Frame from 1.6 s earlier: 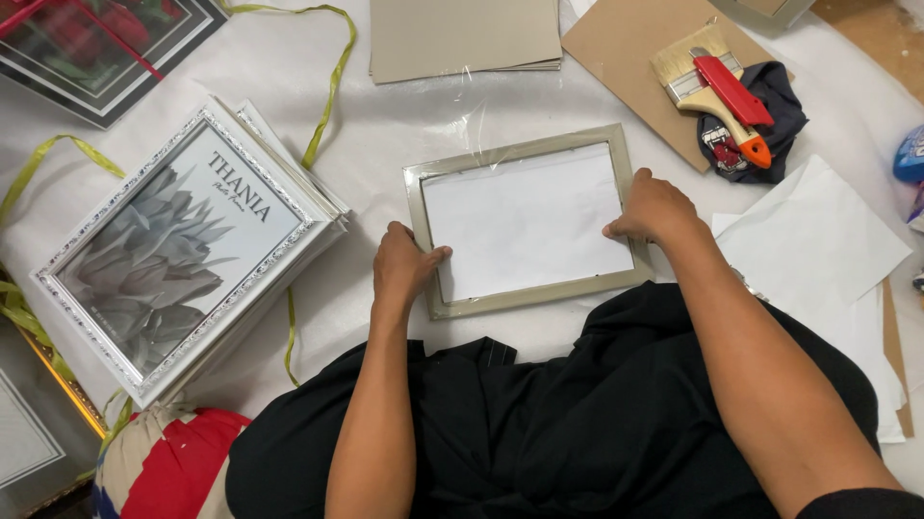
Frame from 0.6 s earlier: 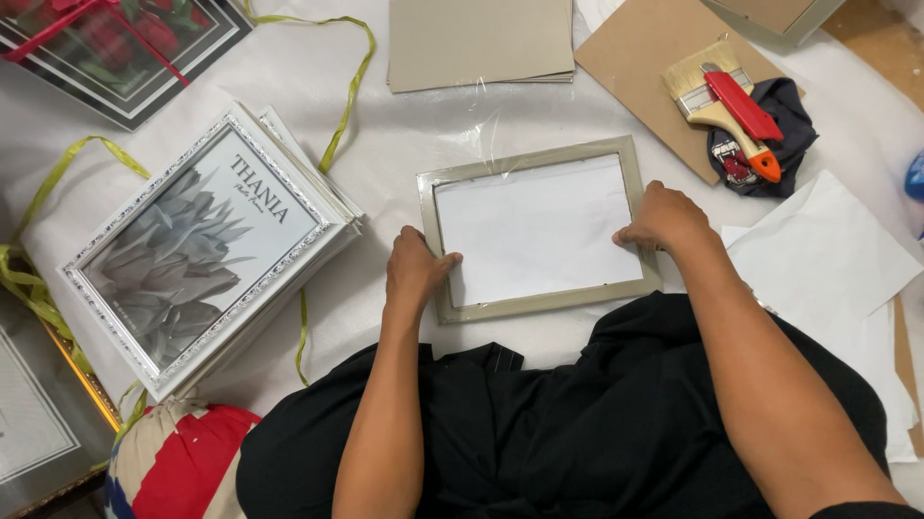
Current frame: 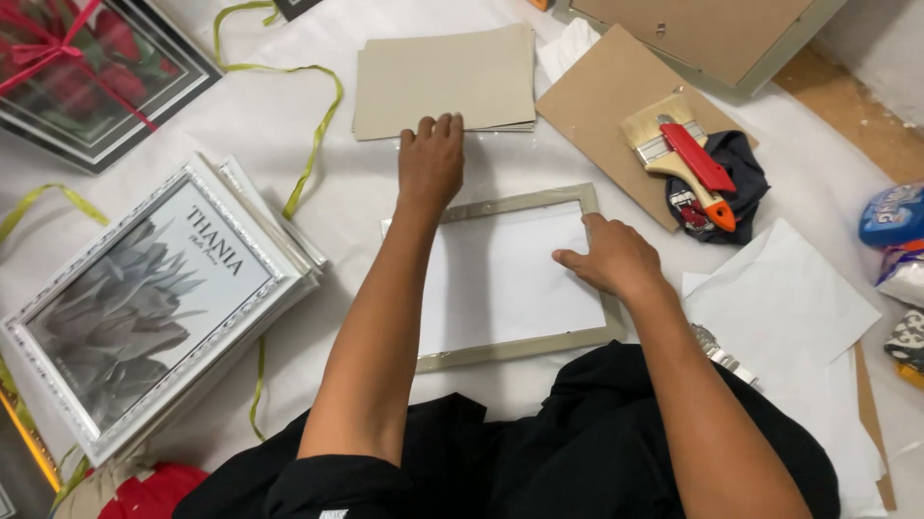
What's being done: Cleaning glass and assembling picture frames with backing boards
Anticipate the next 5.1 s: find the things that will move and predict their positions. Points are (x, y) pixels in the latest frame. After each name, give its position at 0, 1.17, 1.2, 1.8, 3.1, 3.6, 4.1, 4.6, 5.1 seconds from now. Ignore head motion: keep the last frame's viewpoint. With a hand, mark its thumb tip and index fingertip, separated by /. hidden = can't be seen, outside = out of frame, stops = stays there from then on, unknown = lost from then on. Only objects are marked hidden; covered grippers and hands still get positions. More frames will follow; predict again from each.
silver-beige picture frame: (502, 278) (518, 302) (518, 306) (539, 305) stops
clear plastic sheet: (462, 173) (512, 319) (513, 324) (543, 356) (543, 356) (543, 356) (543, 356) (543, 356) (507, 320)
left hand: (455, 152)/(455, 118) (501, 375)/(495, 338) (503, 379)/(493, 333) (520, 390)/(503, 354) (646, 434)/(618, 409) (662, 401)/(651, 381) (594, 517)/(565, 467) (563, 473)/(549, 439) (534, 432)/(511, 408)
right hand: (563, 254)/(588, 225) (616, 260)/(622, 266) (615, 268)/(629, 273) (669, 320)/(681, 317) (656, 455)/(667, 419) (669, 419)/(681, 401) (654, 449)/(666, 418) (610, 450)/(634, 423) (521, 346)/(520, 299)

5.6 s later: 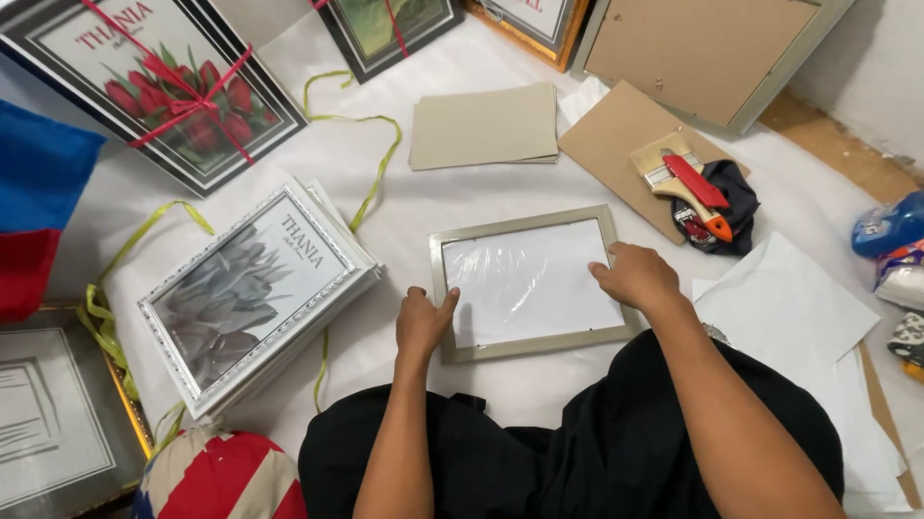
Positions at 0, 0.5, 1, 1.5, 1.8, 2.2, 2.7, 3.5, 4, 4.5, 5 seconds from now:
silver-beige picture frame: (531, 284) (515, 281) stops
clear plastic sheet: (527, 284) (527, 284) (504, 280) stops
left hand: (453, 291)/(422, 297) (438, 275)/(417, 299) (488, 311)/(453, 272) (504, 365)/(489, 293) (503, 364)/(489, 295) (500, 364)/(489, 297) (501, 363)/(505, 315) (509, 326)/(504, 309) (577, 248)/(585, 235) (623, 184)/(610, 193) (640, 172)/(637, 186)
right hand: (598, 268)/(614, 254) (577, 262)/(615, 261) (548, 293)/(559, 253) (549, 322)/(547, 270) (535, 297)/(545, 251) (542, 303)/(545, 254) (553, 311)/(540, 264) (524, 325)/(521, 299) (558, 228)/(554, 218) (582, 206)/(576, 201) (599, 195)/(591, 192)

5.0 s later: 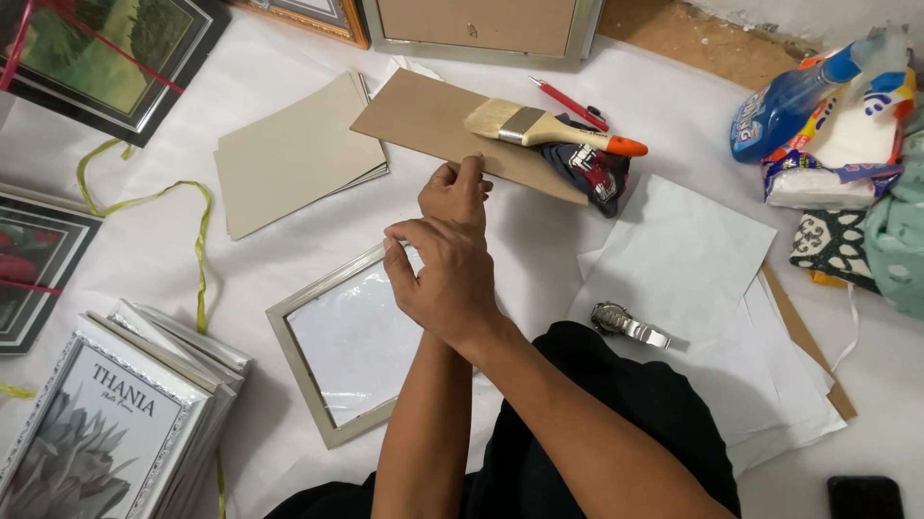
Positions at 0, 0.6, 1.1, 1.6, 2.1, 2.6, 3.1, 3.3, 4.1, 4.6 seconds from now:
silver-beige picture frame: (385, 329) (385, 329) (385, 329) (385, 329) (385, 329) (395, 340) (392, 335) (389, 338) (399, 336) (368, 352)
brown backing board: (465, 136) (446, 137) (309, 170) (280, 321) (328, 288) (337, 302) (314, 362) (314, 360) (322, 359) (336, 333)
left hand: (473, 164)/(481, 178) (446, 132)/(448, 154) (335, 240)/(347, 230) (310, 416)/(308, 387) (317, 379)/(252, 361) (302, 421)/(302, 437) (318, 414)/(324, 442) (318, 416)/(330, 424) (333, 427)/(310, 427) (277, 390)/(275, 373)
right hand: (396, 245)/(392, 238) (408, 234)/(402, 217) (482, 187)/(523, 147) (362, 286)/(366, 260) (389, 254)/(375, 262) (398, 265)/(379, 261) (361, 306)/(334, 313) (356, 308)/(341, 314) (365, 316)/(338, 306) (401, 290)/(384, 222)

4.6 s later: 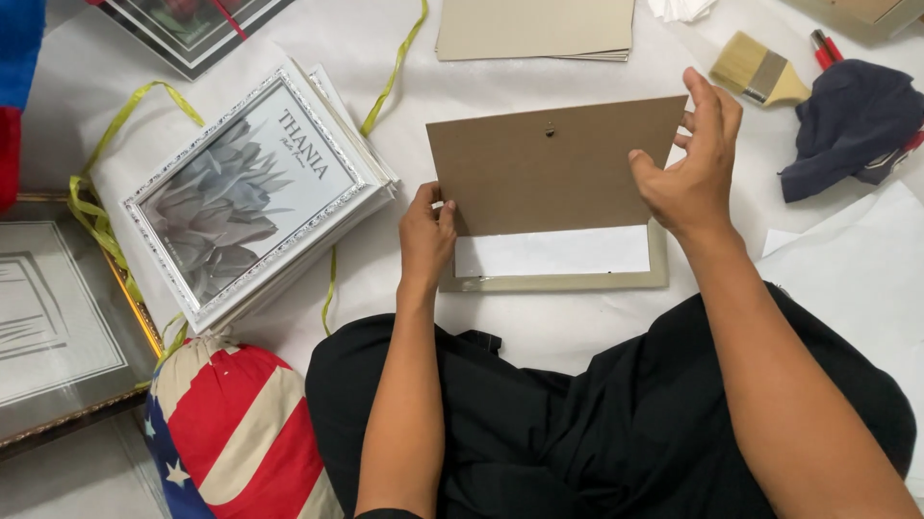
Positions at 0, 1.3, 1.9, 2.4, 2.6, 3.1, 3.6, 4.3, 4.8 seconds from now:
brown backing board: (553, 169) (549, 182) (549, 193) (550, 201) (547, 202) (548, 201) (546, 197) (543, 205) (543, 205)
left hand: (449, 204)/(449, 189) (571, 322)/(577, 262) (579, 315)/(570, 264) (577, 295)/(553, 230) (579, 299)/(554, 235) (474, 221)/(444, 200) (471, 231)/(445, 206) (645, 240)/(568, 183) (641, 235)/(567, 180)
right hand: (640, 153)/(687, 72) (634, 181)/(657, 157) (633, 194)/(656, 165) (635, 200)/(660, 173) (642, 200)/(668, 150) (661, 210)/(653, 194) (661, 207)/(652, 190) (653, 200)/(648, 183) (654, 197)/(653, 195)

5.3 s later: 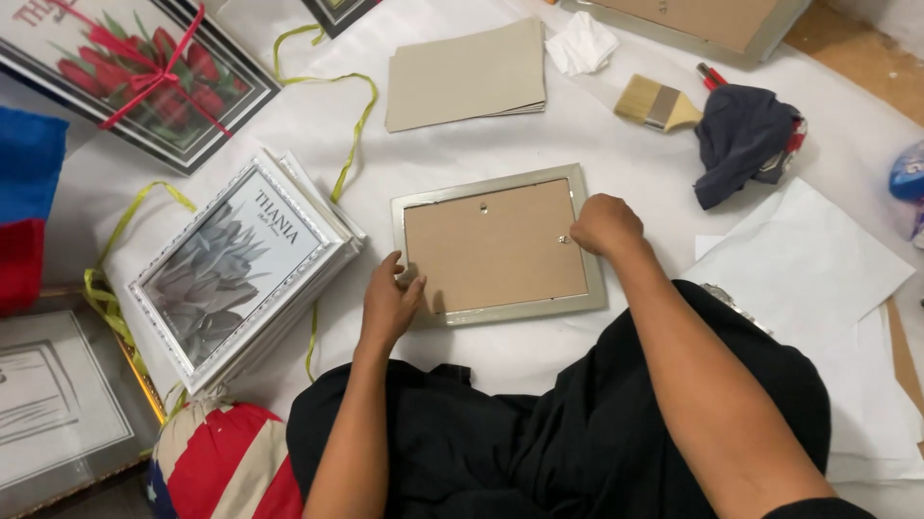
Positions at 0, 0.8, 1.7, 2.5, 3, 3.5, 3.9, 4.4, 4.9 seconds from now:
paintbrush with orange-tipped handle: (664, 105) (664, 105) (664, 105) (664, 105) (664, 105) (688, 102) (683, 101) (701, 79) (466, 275)
left hand: (424, 279)/(399, 256) (429, 261)/(427, 262) (449, 308)/(403, 273) (454, 305)/(416, 274) (449, 285)/(387, 262) (449, 290)/(388, 264) (448, 288)/(388, 263) (447, 284)/(386, 260) (415, 253)/(391, 255)
right hand: (589, 229)/(595, 226) (592, 234)/(589, 224) (563, 287)/(592, 238) (568, 282)/(586, 222) (633, 147)/(655, 136) (689, 103)/(701, 134) (697, 92)/(696, 100) (722, 76)/(713, 73) (465, 286)/(466, 255)

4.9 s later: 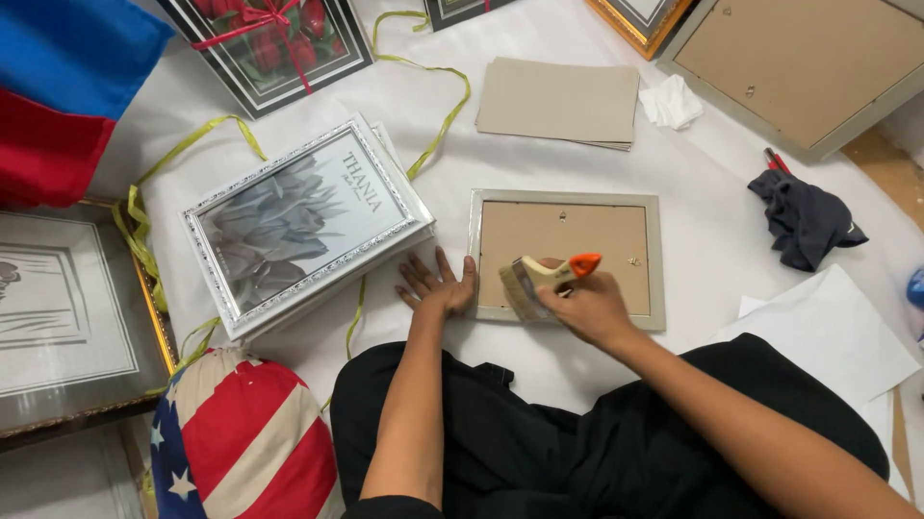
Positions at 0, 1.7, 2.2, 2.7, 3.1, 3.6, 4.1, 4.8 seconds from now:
paintbrush with orange-tipped handle: (540, 281) (651, 279) (633, 272) (579, 297) (673, 279) (531, 292) (586, 299) (683, 292)
left hand: (472, 253)/(437, 251) (584, 496)/outside unknown
right hand: (537, 291)/(541, 263) (644, 280)/(644, 264) (633, 271)/(637, 248) (583, 305)/(579, 279) (662, 279)/(665, 258) (531, 295)/(534, 262) (589, 302)/(588, 276) (681, 290)/(681, 267)

